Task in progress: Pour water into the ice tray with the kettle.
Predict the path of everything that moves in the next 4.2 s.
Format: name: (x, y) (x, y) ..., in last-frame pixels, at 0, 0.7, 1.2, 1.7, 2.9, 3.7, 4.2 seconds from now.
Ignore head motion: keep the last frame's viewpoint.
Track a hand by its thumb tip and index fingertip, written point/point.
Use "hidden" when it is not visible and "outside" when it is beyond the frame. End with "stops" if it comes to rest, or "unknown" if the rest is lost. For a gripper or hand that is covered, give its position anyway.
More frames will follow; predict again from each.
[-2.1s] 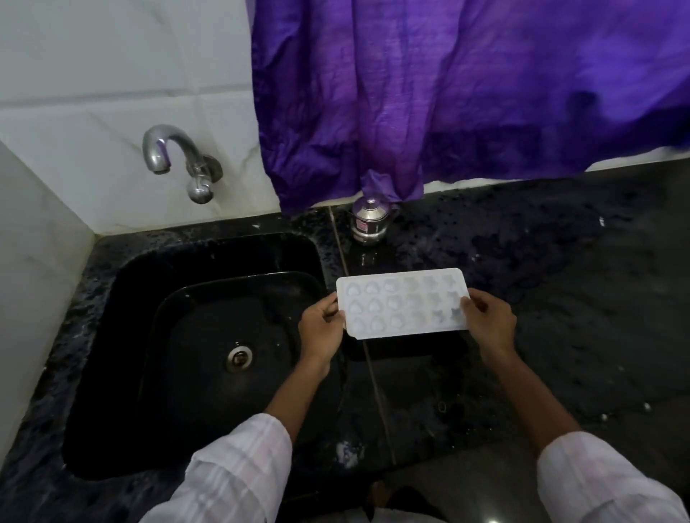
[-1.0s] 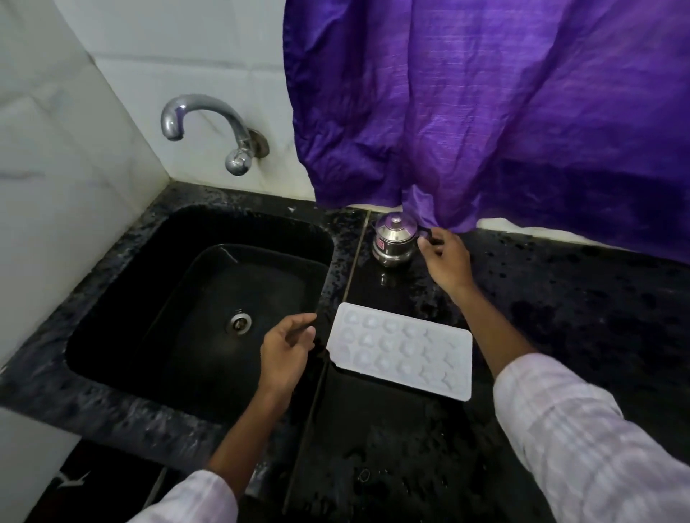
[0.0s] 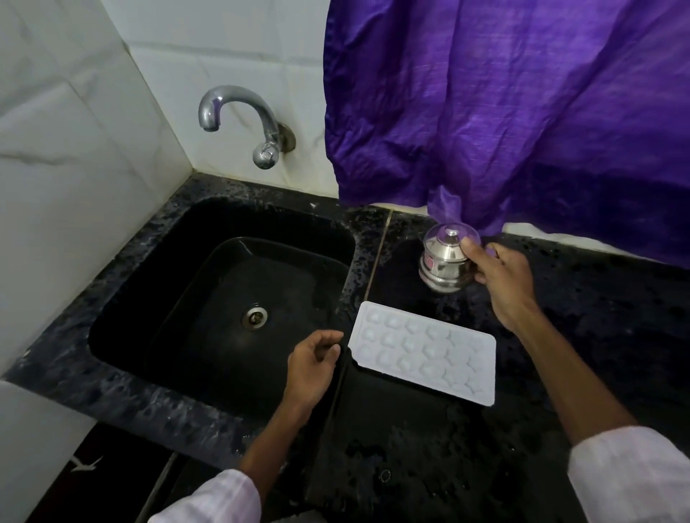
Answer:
small steel kettle: (448, 258) (421, 312) (417, 315) (416, 314) (411, 315) (402, 311) (397, 307)
left hand: (334, 348)/(342, 336) (344, 336)/(345, 323) (346, 344)/(352, 327) stops
right hand: (460, 240)/(487, 266) (423, 296)/(466, 321) (409, 299)/(455, 319) (408, 299)/(453, 317) (398, 302)/(443, 314) (387, 302)/(427, 311) (382, 302)/(417, 307)

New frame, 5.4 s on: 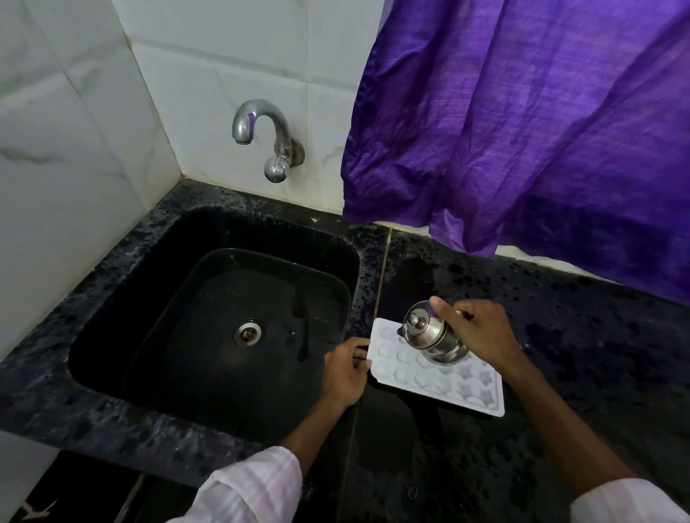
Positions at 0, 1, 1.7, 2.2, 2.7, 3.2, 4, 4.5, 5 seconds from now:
small steel kettle: (433, 331) (437, 336) (443, 360) (456, 370) (461, 362) (461, 348) (473, 343) (481, 361) (479, 372)
right hand: (432, 302)/(470, 330) (432, 316)/(473, 337) (436, 341)/(480, 363) (451, 352)/(497, 374) (455, 343)/(498, 367) (454, 328)/(497, 351) (468, 324)/(508, 348) (478, 343)/(518, 368) (471, 355)/(514, 381)

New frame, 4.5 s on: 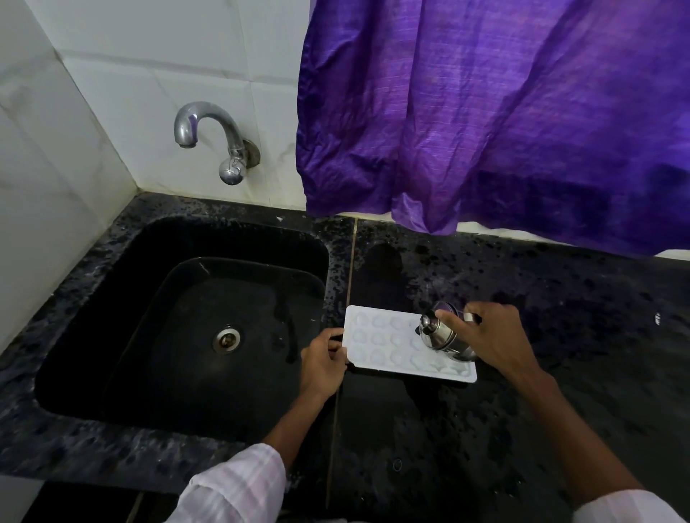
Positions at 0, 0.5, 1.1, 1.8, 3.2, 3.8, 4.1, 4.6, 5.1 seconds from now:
small steel kettle: (446, 331) (444, 341) (454, 349) (466, 338) (485, 328) (486, 343) (489, 351) (505, 357) (510, 350)
right hand: (442, 315)/(479, 333) (435, 326)/(476, 344) (449, 338)/(492, 355) (459, 326)/(500, 343) (477, 313)/(516, 330) (479, 331)/(520, 349) (478, 339)/(525, 358) (496, 346)/(543, 367) (501, 339)/(545, 359)

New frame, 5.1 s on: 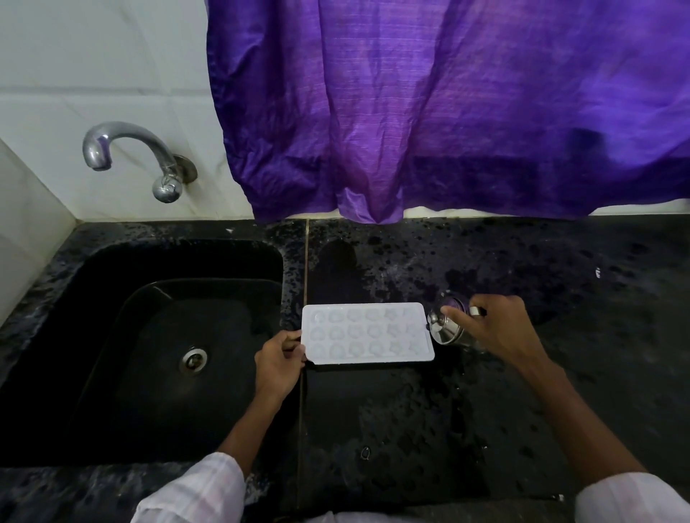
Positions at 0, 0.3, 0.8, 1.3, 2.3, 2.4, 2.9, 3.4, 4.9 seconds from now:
white plastic ice tray: (367, 333) (367, 333) (367, 333) (367, 333) (367, 333) (367, 333) (367, 333) (367, 333) (380, 321)
small steel kettle: (453, 322) (453, 314) (447, 303) (448, 326) (398, 360) (388, 379) (349, 411) (349, 405) (349, 405)
left hand: (299, 346)/(300, 334) (298, 347)/(301, 334) (299, 346)/(301, 334) (299, 346)/(301, 334) (297, 351)/(299, 340) (297, 352)/(299, 342) (289, 356)/(292, 346) (289, 349)/(291, 341) (310, 316)/(312, 304)
right hand: (446, 313)/(485, 325) (446, 302)/(483, 316) (439, 292)/(474, 304) (442, 316)/(480, 330) (416, 340)/(448, 372) (406, 360)/(435, 391) (366, 395)/(395, 426) (381, 384)/(389, 407) (450, 311)/(444, 310)

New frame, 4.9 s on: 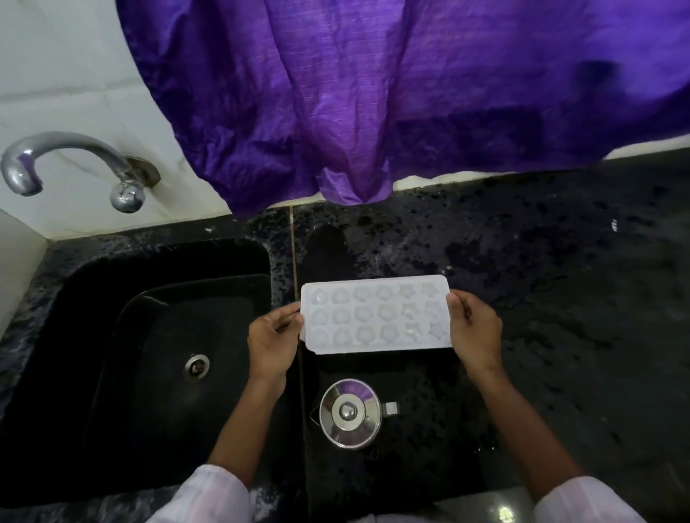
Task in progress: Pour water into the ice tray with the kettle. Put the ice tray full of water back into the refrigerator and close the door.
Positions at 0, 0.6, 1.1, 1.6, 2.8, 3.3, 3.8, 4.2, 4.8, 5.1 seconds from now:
white plastic ice tray: (376, 315) (445, 405) outside outside hidden hidden hidden hidden hidden hidden
left hand: (301, 318)/(302, 305) (355, 345)/(362, 334) (469, 501)/(489, 494) outside unknown
right hand: (452, 296)/(445, 295) (573, 436)/(558, 419) outside outside unknown

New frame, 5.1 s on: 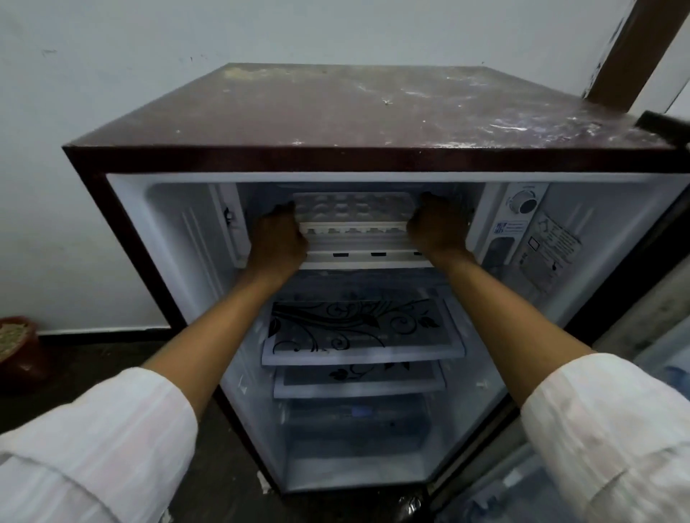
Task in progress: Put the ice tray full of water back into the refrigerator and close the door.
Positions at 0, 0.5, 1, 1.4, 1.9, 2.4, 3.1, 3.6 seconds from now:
maroon refrigerator door: (652, 340) (652, 340) (652, 340) (652, 340) (652, 340) outside outside outside
left hand: (290, 229)/(289, 202) (341, 346)/(335, 291) outside unknown
right hand: (420, 217)/(418, 212) (386, 365)/(411, 305) outside unknown

